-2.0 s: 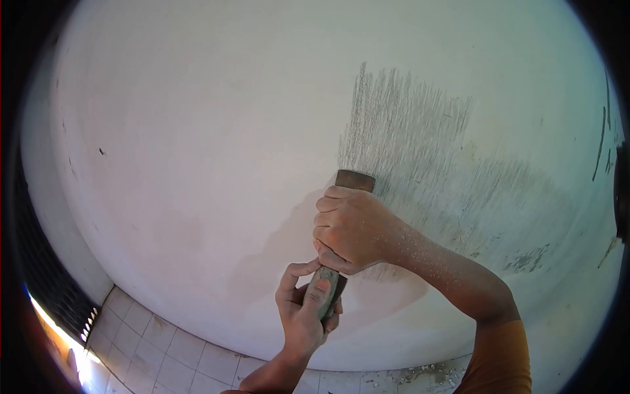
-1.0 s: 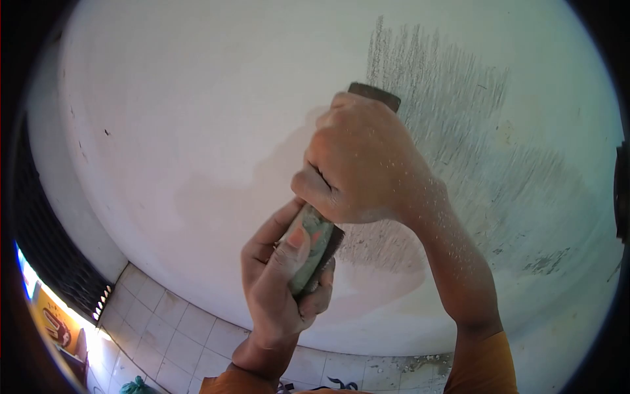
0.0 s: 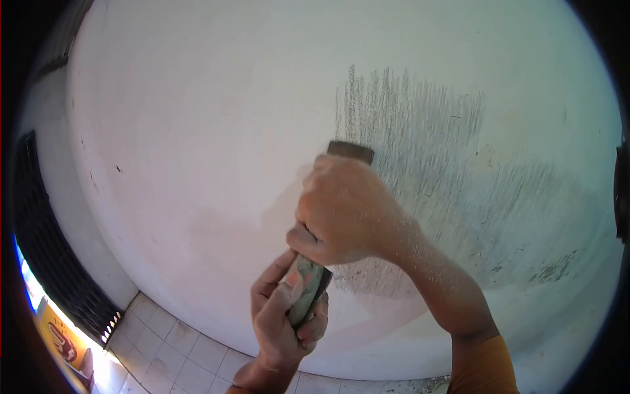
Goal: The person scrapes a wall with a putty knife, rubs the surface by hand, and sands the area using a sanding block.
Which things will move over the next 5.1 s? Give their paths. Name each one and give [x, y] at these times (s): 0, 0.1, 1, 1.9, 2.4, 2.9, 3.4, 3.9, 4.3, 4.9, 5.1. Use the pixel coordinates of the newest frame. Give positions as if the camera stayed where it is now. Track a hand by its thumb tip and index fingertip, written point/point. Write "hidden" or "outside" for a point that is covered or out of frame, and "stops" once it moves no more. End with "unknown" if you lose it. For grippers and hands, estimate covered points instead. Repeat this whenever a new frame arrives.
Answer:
rusty putty knife with green handle: [326, 236] [320, 183] [334, 229] [498, 333] [527, 324] [507, 304] stops
folded brown sandpaper: [318, 291] [315, 247] [320, 284] [345, 329] [375, 329] [384, 236] [378, 157] [377, 228] [369, 260] [376, 226] [396, 152]
left hand: [288, 254]/[316, 242] [279, 232]/[308, 218] [296, 268]/[315, 239] [339, 327]/[348, 309] [361, 333]/[386, 314] [384, 244]/[384, 221] [382, 182]/[371, 147] [371, 244]/[370, 213] [359, 258]/[359, 231] [376, 239]/[373, 215] [389, 198]/[394, 165]
right hand: [303, 212]/[337, 208] [297, 181]/[331, 183] [321, 223]/[342, 220] [505, 315]/[498, 321] [536, 315]/[522, 320] [519, 295]/[513, 299] stops

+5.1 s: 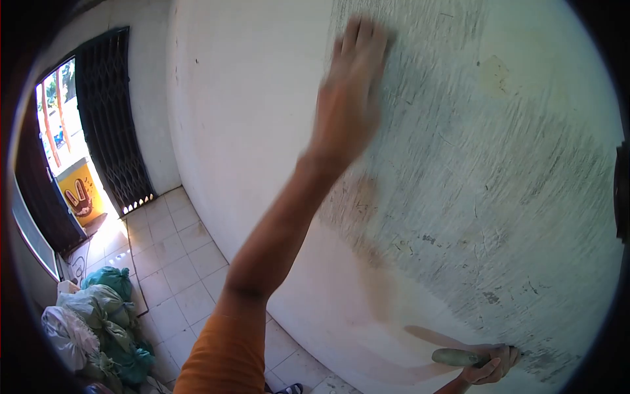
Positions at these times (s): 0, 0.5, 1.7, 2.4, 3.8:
folded brown sandpaper: [378, 44] [363, 180] [398, 40] [443, 10] [434, 267]
left hand: [366, 94]/[376, 59] [360, 178]/[369, 142] [373, 124]/[393, 84] [440, 132]/[450, 86] [410, 288]/[441, 270]

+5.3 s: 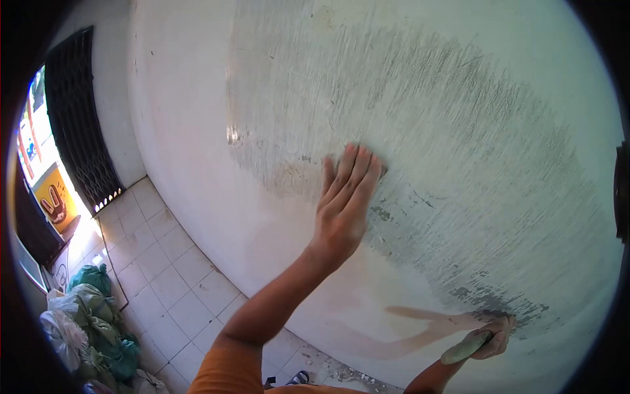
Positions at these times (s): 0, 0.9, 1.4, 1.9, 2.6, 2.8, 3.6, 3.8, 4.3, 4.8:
rusty putty knife with green handle: [483, 336] [453, 358] [220, 376] [159, 320] [161, 276] [171, 283] [149, 275] [157, 261] [200, 202] [223, 198]
folded brown sandpaper: [370, 168] [365, 196] [213, 301] [162, 331] [160, 290] [160, 281] [142, 223] [131, 224] [186, 220] [211, 211]
left hand: [362, 161]/[385, 133] [360, 213]/[370, 187] [214, 370]/[226, 380] [158, 329]/[166, 333] [150, 284]/[150, 287] [154, 288]/[165, 283] [135, 222]/[140, 223] [125, 223]/[133, 226] [198, 208]/[198, 207] [220, 198]/[222, 193]
right hand: [495, 338]/[484, 331] [472, 351]/[452, 354] [214, 363]/[217, 363] [167, 313]/[181, 305] [154, 268]/[156, 275] [165, 272]/[166, 278] [141, 271]/[152, 274] [143, 266]/[157, 266] [190, 219]/[190, 221] [214, 216]/[215, 219]

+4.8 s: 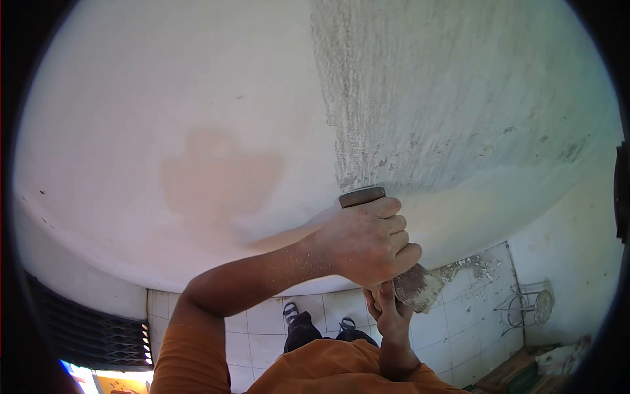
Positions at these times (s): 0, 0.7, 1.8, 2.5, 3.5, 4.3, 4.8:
rusty putty knife with green handle: [375, 256] [374, 262] [446, 245] [391, 229] [370, 268] [368, 270] [372, 263]
folded brown sandpaper: [412, 284] [411, 294] [431, 314] [237, 319] [400, 289] [399, 298] [405, 291]
left hand: [388, 260]/[391, 254] [391, 271]/[390, 262] [436, 266]/[444, 256] [259, 299]/[268, 296] [387, 262]/[386, 260] [385, 270]/[379, 266] [391, 260]/[385, 256]
right hand: [382, 283]/[376, 283] [375, 297]/[372, 304] [441, 256]/[452, 221] [405, 262]/[401, 229] [373, 293]/[365, 304] [368, 289]/[366, 309] [370, 283]/[367, 296]

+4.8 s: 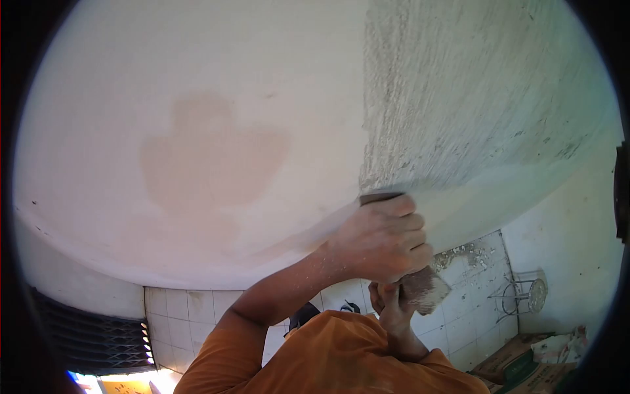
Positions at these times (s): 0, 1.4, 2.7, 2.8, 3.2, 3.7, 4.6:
rusty putty knife with green handle: [388, 260] [397, 252] [389, 265] [394, 265] [400, 255] [405, 254] [411, 258]
folded brown sandpaper: [422, 287] [443, 282] [429, 298] [433, 293] [443, 281] [450, 281] [467, 295]
left hand: [408, 257]/[402, 254] [422, 254]/[412, 249] [404, 272]/[399, 264] [414, 268]/[408, 261] [422, 255]/[414, 247] [430, 255]/[421, 248] [445, 261]/[432, 252]
right hand: [385, 279]/[381, 291] [395, 284]/[390, 294] [391, 290]/[384, 305] [395, 287]/[389, 306] [397, 275]/[395, 295] [403, 276]/[401, 303] [406, 291]/[400, 323]

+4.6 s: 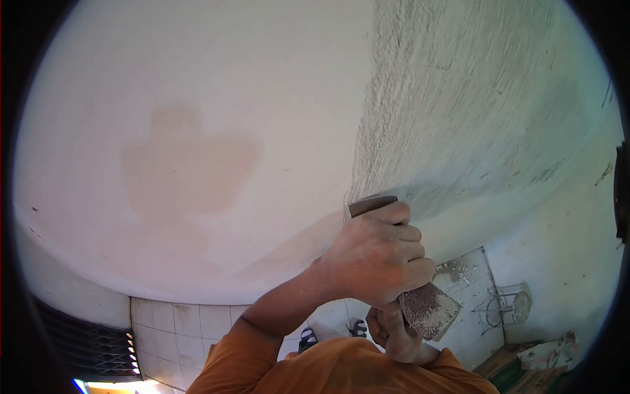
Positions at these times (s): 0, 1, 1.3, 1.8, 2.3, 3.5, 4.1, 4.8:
rusty putty knife with green handle: [384, 279] [381, 275] [384, 268] [384, 271] [390, 259] [398, 255] [429, 217] [492, 132]
folded brown sandpaper: [426, 307] [423, 301] [429, 303] [434, 300] [447, 300] [467, 282] [512, 251] [591, 165]
left hand: [409, 282]/[398, 276] [408, 275]/[400, 267] [414, 272]/[405, 262] [408, 280]/[399, 266] [424, 266]/[412, 256] [414, 262]/[423, 239] [439, 234]/[458, 205] [534, 142]/[526, 106]
right hand: [381, 305]/[378, 331] [382, 300]/[377, 321] [380, 293]/[379, 321] [388, 304]/[375, 299] [394, 297]/[379, 290] [413, 301]/[392, 280] [444, 274]/[410, 260] [532, 238]/[469, 180]

